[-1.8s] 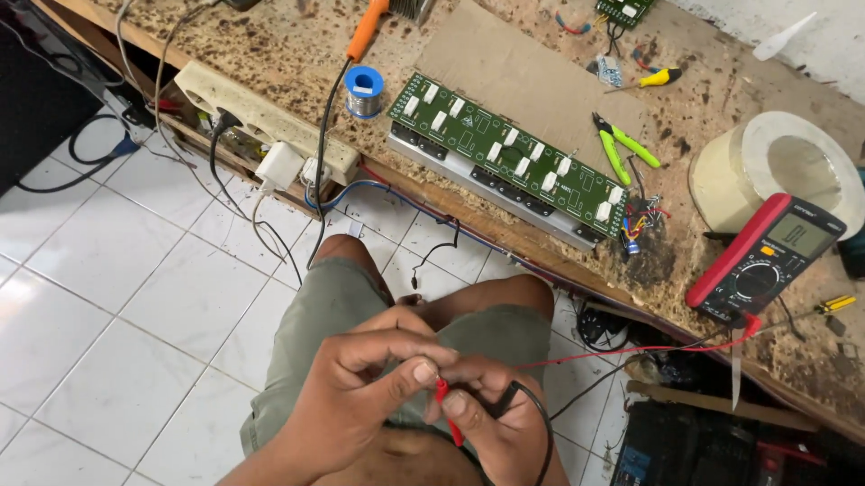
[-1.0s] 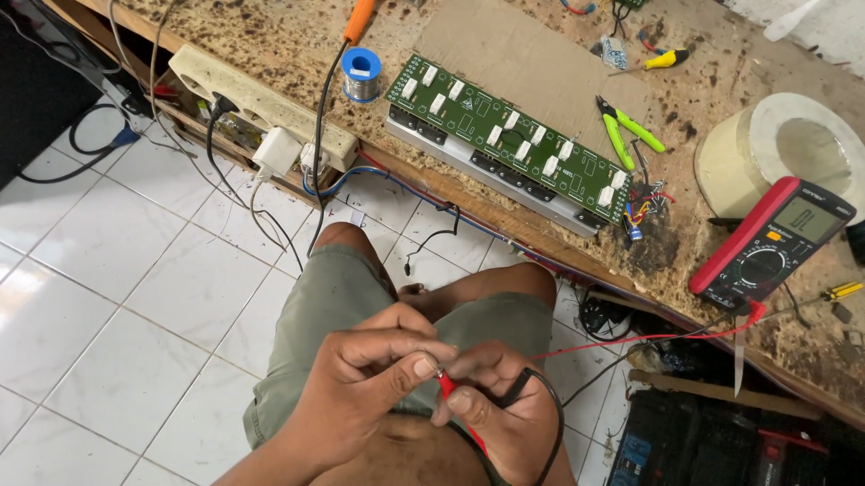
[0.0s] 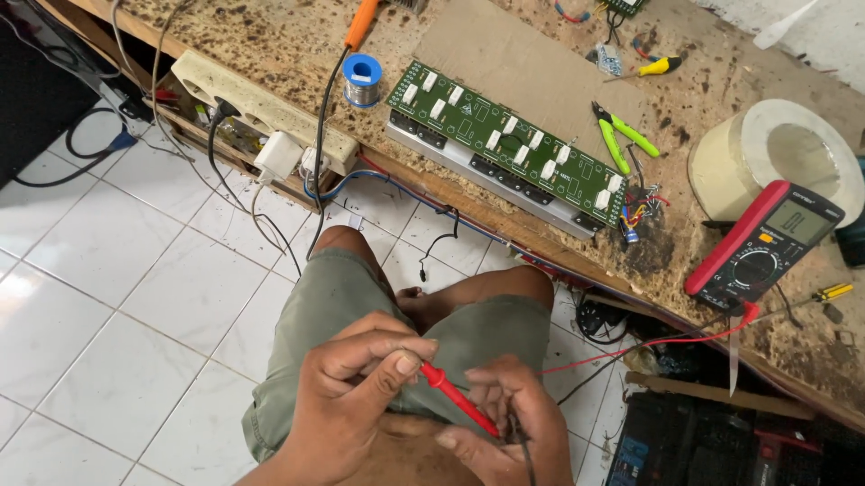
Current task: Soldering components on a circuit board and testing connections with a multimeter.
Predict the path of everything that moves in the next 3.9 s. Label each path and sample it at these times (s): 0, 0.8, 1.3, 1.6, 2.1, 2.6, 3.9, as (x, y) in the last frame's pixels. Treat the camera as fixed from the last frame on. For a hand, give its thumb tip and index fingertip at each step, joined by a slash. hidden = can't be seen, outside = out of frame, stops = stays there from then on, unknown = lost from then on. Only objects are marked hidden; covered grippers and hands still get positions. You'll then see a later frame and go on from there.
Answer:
red multimeter probe: (459, 400) (464, 402) (463, 398) (463, 404) (485, 395) (498, 401) (495, 419)
black multimeter probe: (512, 425) (510, 438) (526, 437) (522, 453) (583, 437) (583, 444) (589, 450)
left hand: (411, 353)/(433, 349) (415, 362)/(438, 358) (423, 359)/(449, 351) (454, 390)/(480, 383) (504, 402)/(514, 375) (501, 400)/(501, 382) (522, 427)/(493, 439)
right hand: (444, 428)/(466, 379) (468, 408)/(451, 429) (487, 402)/(470, 406) (500, 415)/(466, 398) (531, 393)/(521, 381) (554, 399)/(534, 396) (563, 410)/(544, 411)

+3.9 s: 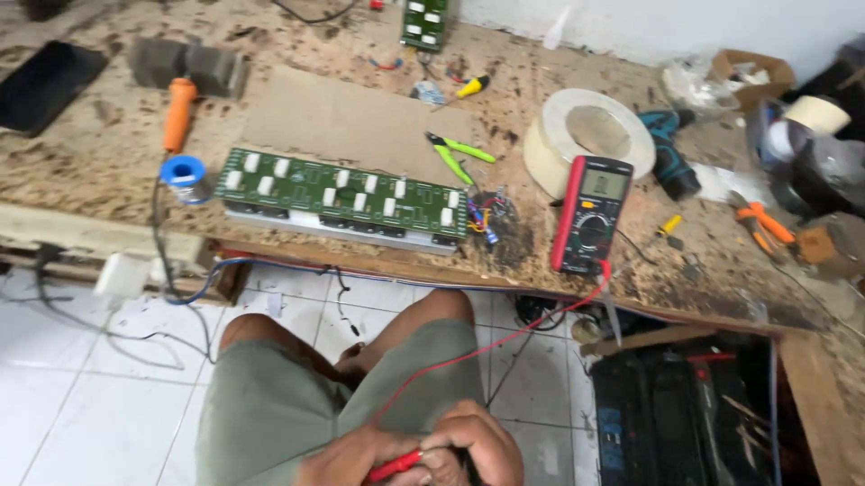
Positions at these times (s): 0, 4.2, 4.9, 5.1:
red multimeter probe: (391, 468) (303, 465) (336, 462) (342, 464)
black multimeter probe: (466, 466) (409, 384) stops
green-handled wire cutters: (453, 153) (469, 99) (404, 448) (410, 453)
left hand: (432, 462)/(410, 485) (297, 456)/(321, 438) (353, 458)/(365, 421) (364, 460)/(374, 421)
right hand: (429, 439)/(426, 444) (491, 116)/(489, 74) (400, 448)/(378, 395) (406, 449)/(383, 402)

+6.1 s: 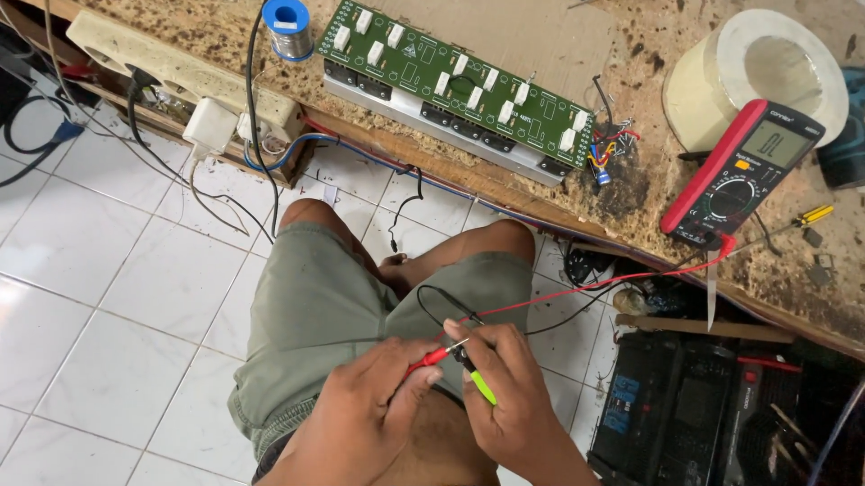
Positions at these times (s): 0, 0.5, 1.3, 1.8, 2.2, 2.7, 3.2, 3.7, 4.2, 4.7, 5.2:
green-handled wire cutters: (477, 379) (481, 378) (477, 378) (479, 375) (480, 373) (484, 373) (489, 375) stops
left hand: (431, 374)/(443, 351) (429, 366)/(442, 356) (428, 365)/(427, 373) (429, 366)/(452, 356) (426, 369)/(419, 377) (433, 366)/(400, 397) (441, 370)/(441, 406) (445, 371)/(413, 388) (447, 369)/(438, 354) (448, 366)/(447, 351) (451, 367)/(461, 336)
right hand: (473, 369)/(451, 324) (476, 368)/(453, 321) (479, 372)/(449, 321) (483, 371)/(450, 321) (483, 368)/(450, 321) (489, 370)/(451, 325) (492, 367)/(454, 328) stops

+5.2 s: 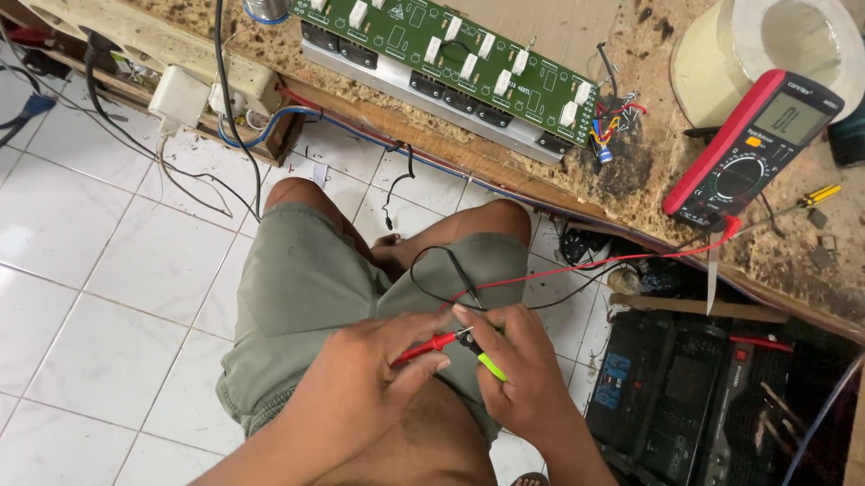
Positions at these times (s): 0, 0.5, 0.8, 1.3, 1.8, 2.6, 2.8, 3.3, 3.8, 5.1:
red multimeter probe: (420, 350) (433, 347) (440, 354) (455, 352) (454, 350) (346, 292) (354, 296) (398, 292) (404, 296) (412, 348)
black multimeter probe: (464, 275) (464, 275) (464, 275) (464, 275) (464, 275) (464, 275) (464, 275) (469, 268) (461, 262) (464, 331)
green-handled wire cutters: (487, 360) (487, 363) (490, 368) (503, 366) (501, 365) (536, 318) (505, 305) (493, 301) (487, 292) (484, 345)
left hand: (443, 359)/(454, 326) (442, 354)/(431, 364) (442, 360)/(432, 404) (449, 361)/(452, 378) (449, 358)/(439, 371) (339, 264)/(373, 280) (347, 270)/(380, 282) (409, 294)/(421, 304) (416, 294)/(433, 286) (443, 346)/(475, 331)
right hand: (488, 352)/(461, 310) (490, 351)/(461, 313) (487, 354)/(459, 319) (508, 351)/(473, 319) (506, 350)/(470, 317) (515, 304)/(517, 303) (488, 300)/(498, 294) (470, 294)/(487, 273) (478, 288)/(484, 276) (474, 339)/(457, 304)

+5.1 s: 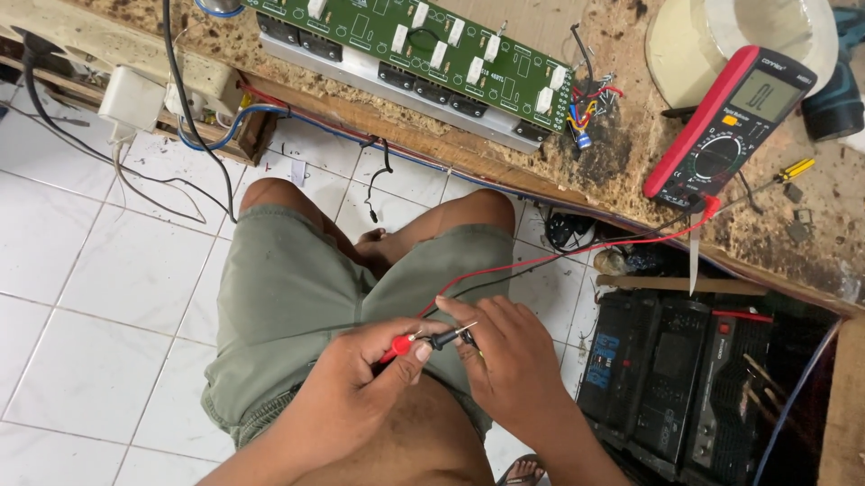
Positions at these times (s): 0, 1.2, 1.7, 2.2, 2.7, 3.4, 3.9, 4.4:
red multimeter probe: (393, 351) hidden hidden hidden (335, 349) (375, 348) (331, 357) (373, 337)
black multimeter probe: (435, 342) (427, 353) (451, 360) (452, 357) (451, 351) (394, 292) (334, 293) (375, 261)
green-handled wire cutters: (469, 342) (474, 354) (477, 365) (476, 370) (473, 364) (567, 338) (797, 213) (797, 223)
left hand: (425, 347)/(458, 328) (446, 365)/(442, 376) (442, 370)/(465, 405) (441, 373)/(461, 413) (437, 376)/(436, 372) (361, 301)/(390, 295) (326, 288)/(355, 269) (347, 268)/(370, 244)
right hand: (458, 336)/(439, 301) (475, 349)/(446, 324) (470, 355)/(447, 336) (472, 358)/(448, 344) (474, 363)/(453, 342) (561, 318)/(542, 295) (783, 220)/(810, 189) (400, 348)/(394, 332)

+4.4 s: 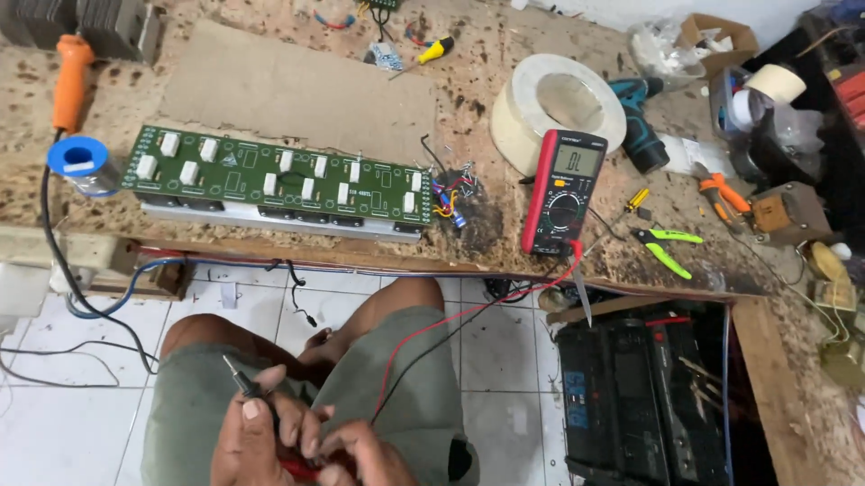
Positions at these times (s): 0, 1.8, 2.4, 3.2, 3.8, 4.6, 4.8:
red multimeter probe: (297, 467) (83, 277) (81, 259) (91, 251) (84, 255) stops
black multimeter probe: (258, 401) hidden (464, 290) (441, 260) stops
left hand: (254, 404)/(279, 370) (110, 238)/(106, 216) (103, 217)/(111, 199) (110, 215)/(114, 205) (105, 213)/(110, 202) (109, 213)/(117, 206) (106, 212)/(117, 205)

